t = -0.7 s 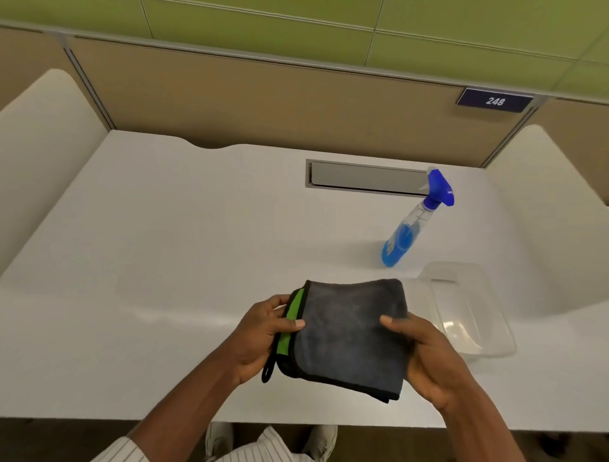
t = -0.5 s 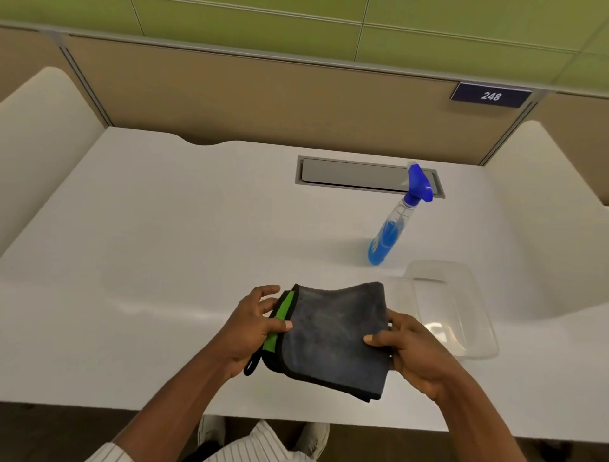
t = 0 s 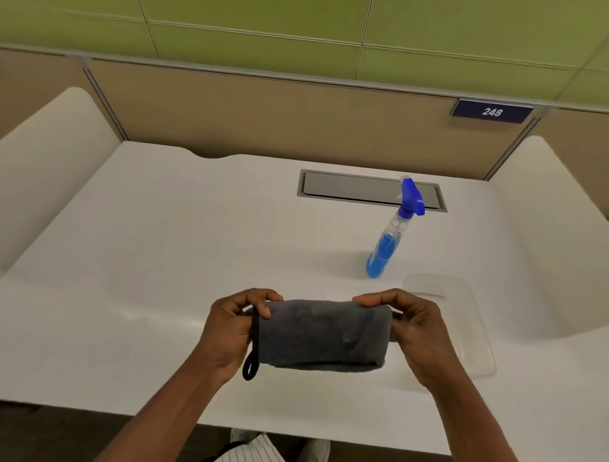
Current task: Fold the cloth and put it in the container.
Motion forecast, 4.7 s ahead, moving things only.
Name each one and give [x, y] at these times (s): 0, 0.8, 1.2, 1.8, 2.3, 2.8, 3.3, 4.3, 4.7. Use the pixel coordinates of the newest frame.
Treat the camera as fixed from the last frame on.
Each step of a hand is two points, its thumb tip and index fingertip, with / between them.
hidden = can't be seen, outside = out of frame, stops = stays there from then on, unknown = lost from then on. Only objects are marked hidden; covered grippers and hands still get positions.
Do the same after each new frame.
dark gray and green cloth: [324, 334] [332, 340] [394, 335] [480, 330] [467, 336] [477, 322] [499, 308] [459, 334] [451, 338]
left hand: [257, 330]/[270, 320] [304, 314]/[307, 311] [359, 312]/[350, 304] [452, 327]/[428, 307] [439, 325]/[425, 321] [432, 329]/[420, 296] [436, 310]/[423, 305] [428, 314]/[416, 308] [424, 334]/[419, 327]
right hand: [376, 319]/[367, 302] [407, 335]/[393, 337] [435, 344]/[450, 335] [508, 325]/[514, 316] [475, 330]/[487, 316] [498, 325]/[517, 301] [547, 304]/[572, 284] [479, 336]/[484, 326] [473, 340]/[477, 329]

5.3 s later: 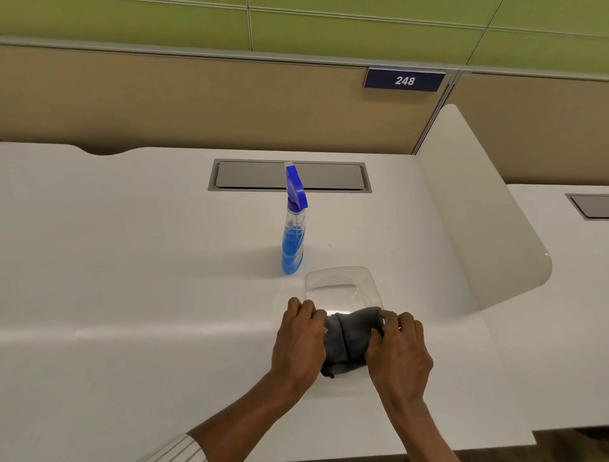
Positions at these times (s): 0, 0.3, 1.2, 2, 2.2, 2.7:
blue spray bottle: [295, 222] [295, 222] [294, 223] [348, 222] [358, 250] [353, 268]
left hand: [326, 324]/[324, 315] [325, 331]/[324, 323] [319, 326]/[305, 330] [321, 327]/[306, 335] [322, 327]/[306, 333] [319, 326]/[304, 329]
right hand: [382, 340]/[385, 325] [382, 338]/[385, 328] [282, 237]/[301, 207] [332, 225]/[365, 210] [343, 250]/[376, 236] [336, 266]/[370, 256]

